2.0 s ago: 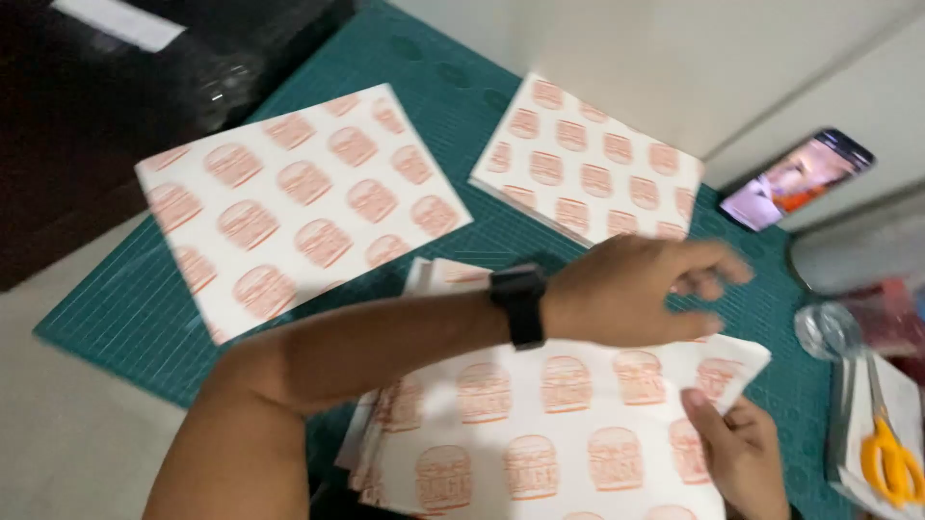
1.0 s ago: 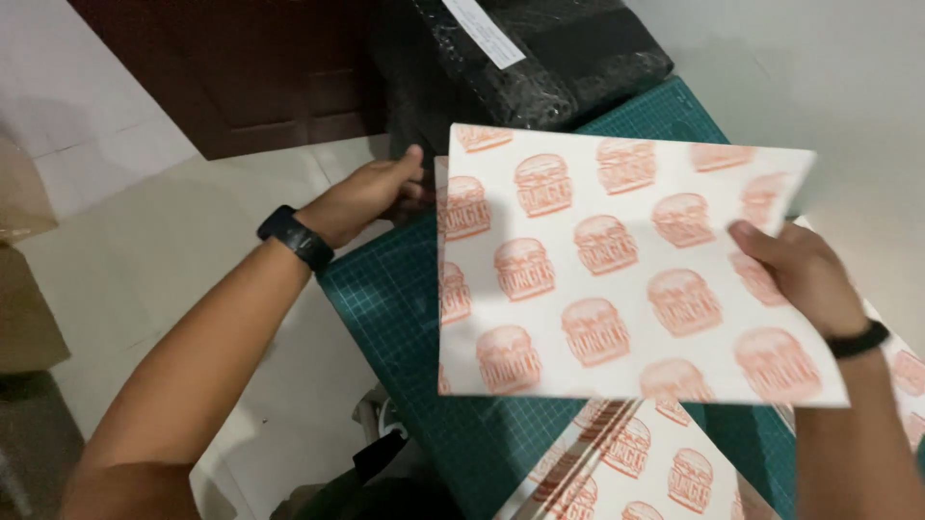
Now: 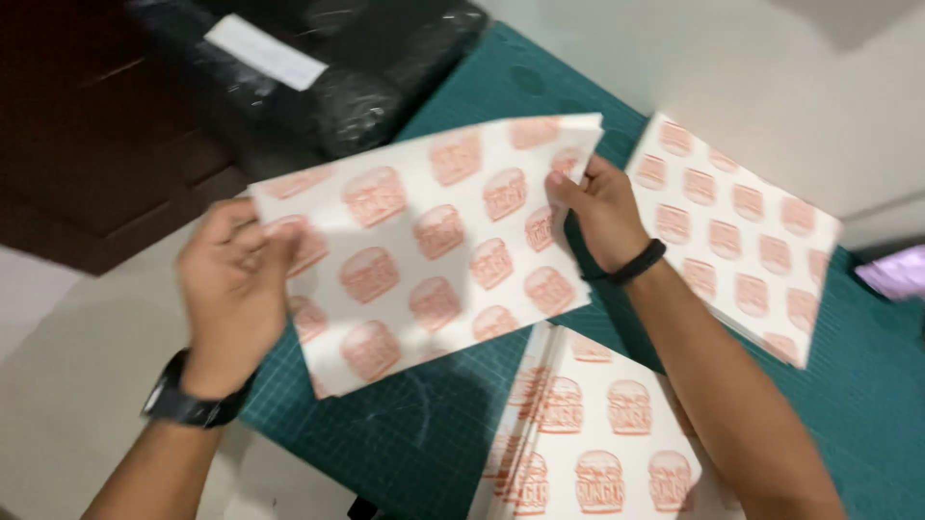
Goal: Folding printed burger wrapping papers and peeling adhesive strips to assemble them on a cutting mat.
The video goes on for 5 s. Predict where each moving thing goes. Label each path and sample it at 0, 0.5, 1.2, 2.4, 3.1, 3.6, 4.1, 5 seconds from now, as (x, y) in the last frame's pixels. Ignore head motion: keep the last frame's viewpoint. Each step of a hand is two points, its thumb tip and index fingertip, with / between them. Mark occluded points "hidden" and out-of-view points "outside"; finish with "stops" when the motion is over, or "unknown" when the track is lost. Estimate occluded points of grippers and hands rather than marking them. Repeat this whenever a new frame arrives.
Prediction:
sheaf of burger-print wrapping papers: (438, 246) (484, 182) (520, 178) (495, 187) (612, 147) (825, 231) (776, 238) (778, 234)
left hand: (297, 228)/(281, 202) (351, 207)/(293, 147) (366, 192)/(343, 173) (344, 208)/(320, 145) (467, 107)/(473, 51) (737, 135)/(738, 139) (686, 178)/(668, 162) (626, 164)/(626, 165)
right hand: (549, 171)/(553, 163) (628, 191)/(664, 148) (646, 198)/(681, 163) (631, 234)/(643, 210) (769, 210)/(808, 179) outside (854, 311)/(862, 302) (871, 314)/(876, 299)

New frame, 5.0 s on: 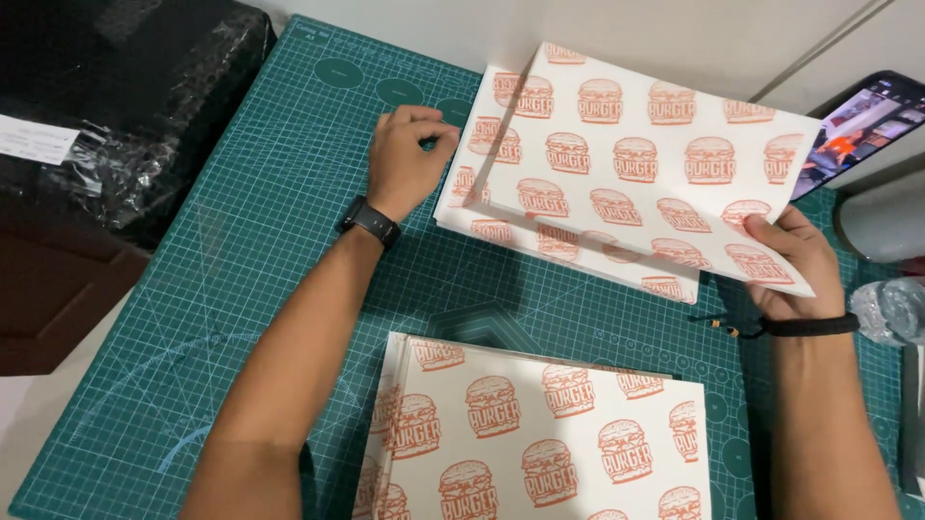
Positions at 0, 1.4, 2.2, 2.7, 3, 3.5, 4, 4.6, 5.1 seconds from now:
sheaf of burger-print wrapping papers: (643, 162) (604, 172) stops
left hand: (452, 135)/(457, 134) (463, 146)/(464, 142) (463, 146)/(464, 144) (464, 146)/(466, 141) (475, 172)/(472, 132) (479, 239)/(469, 161) (479, 239)/(468, 184) (476, 231)/(468, 190) (476, 230)/(473, 189)
right hand: (748, 224)/(752, 206) (705, 212)/(706, 202) (701, 212)/(702, 204) (702, 211)/(701, 204) (700, 215)/(701, 206) (703, 209)/(701, 203) (707, 205)/(702, 197) (621, 289)/(643, 218) (614, 283)/(627, 239)

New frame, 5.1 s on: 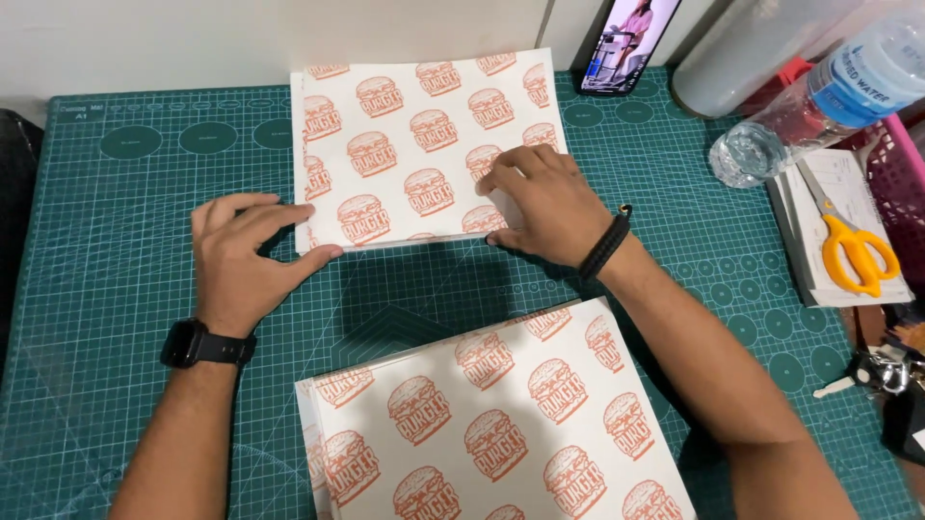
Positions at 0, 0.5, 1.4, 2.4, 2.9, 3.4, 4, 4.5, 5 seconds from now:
left hand: (335, 249)/(311, 210) (336, 247)/(311, 205) (340, 247)/(312, 218) (303, 216)/(302, 196) stops
right hand: (496, 240)/(489, 194) (497, 237)/(498, 172) (498, 239)/(498, 175) stops

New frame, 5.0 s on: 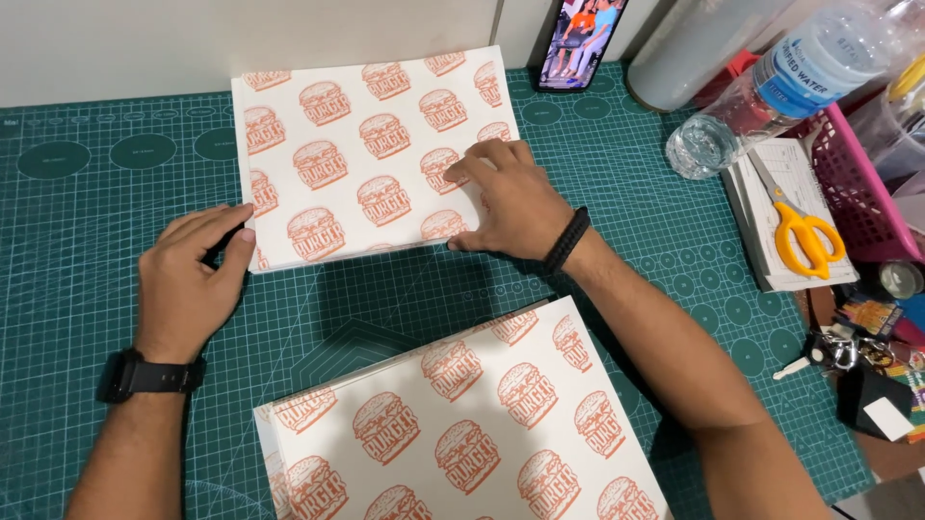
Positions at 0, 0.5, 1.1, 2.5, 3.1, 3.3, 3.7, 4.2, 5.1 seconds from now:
left hand: (247, 234)/(250, 210) (247, 235)/(249, 208) (275, 253)/(250, 210) (294, 268)/(248, 202) stops
right hand: (455, 254)/(450, 178) (454, 253)/(450, 178) (454, 250)/(443, 164) (513, 138)/(520, 110) (522, 155)/(517, 124) (522, 153)/(515, 123) (511, 152)/(522, 133) (507, 163)/(519, 160) (504, 182)/(516, 158)

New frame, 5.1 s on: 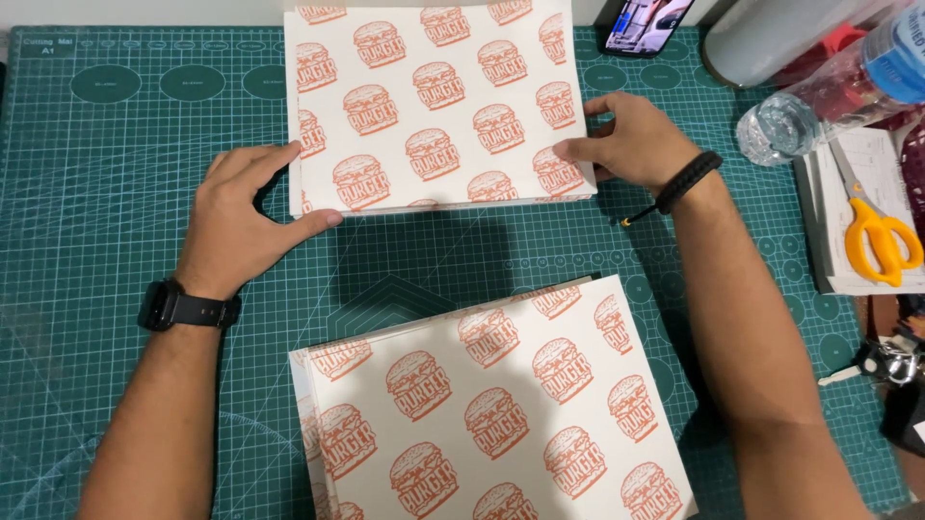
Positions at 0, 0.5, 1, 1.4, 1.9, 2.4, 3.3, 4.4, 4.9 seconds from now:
left hand: (334, 221)/(299, 146) (332, 224)/(301, 151) (331, 226)/(266, 123) (329, 223)/(272, 125) (282, 176)/(295, 146) (287, 180)/(301, 149) (341, 223)/(302, 147) (337, 219)/(301, 145) (340, 229)/(287, 132)
right hand: (558, 150)/(572, 126) (564, 136)/(585, 115) (602, 107)/(611, 102) (601, 108)/(610, 102) (592, 112)/(595, 117) (588, 117)/(590, 127) (586, 116)/(589, 128) (591, 115)/(595, 134) (591, 111)/(601, 126)

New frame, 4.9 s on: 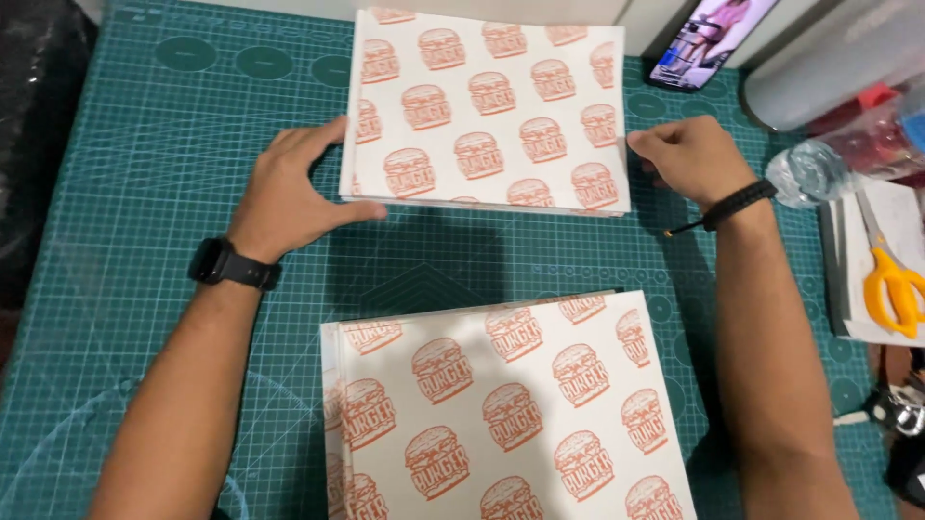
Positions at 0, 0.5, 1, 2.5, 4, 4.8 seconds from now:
sheaf of burger-print wrapping papers: (490, 111) (506, 125) stops
left hand: (382, 218)/(346, 120) (303, 112)/(308, 103) (603, 334)/(612, 331) (582, 324)/(586, 333) (576, 327)/(599, 337) (580, 329)/(602, 342)
right hand: (632, 137)/(639, 153) (696, 235)/(688, 235) (661, 323)/(657, 305) (649, 330)/(648, 325) (642, 317)/(645, 307) (646, 319)/(645, 309)

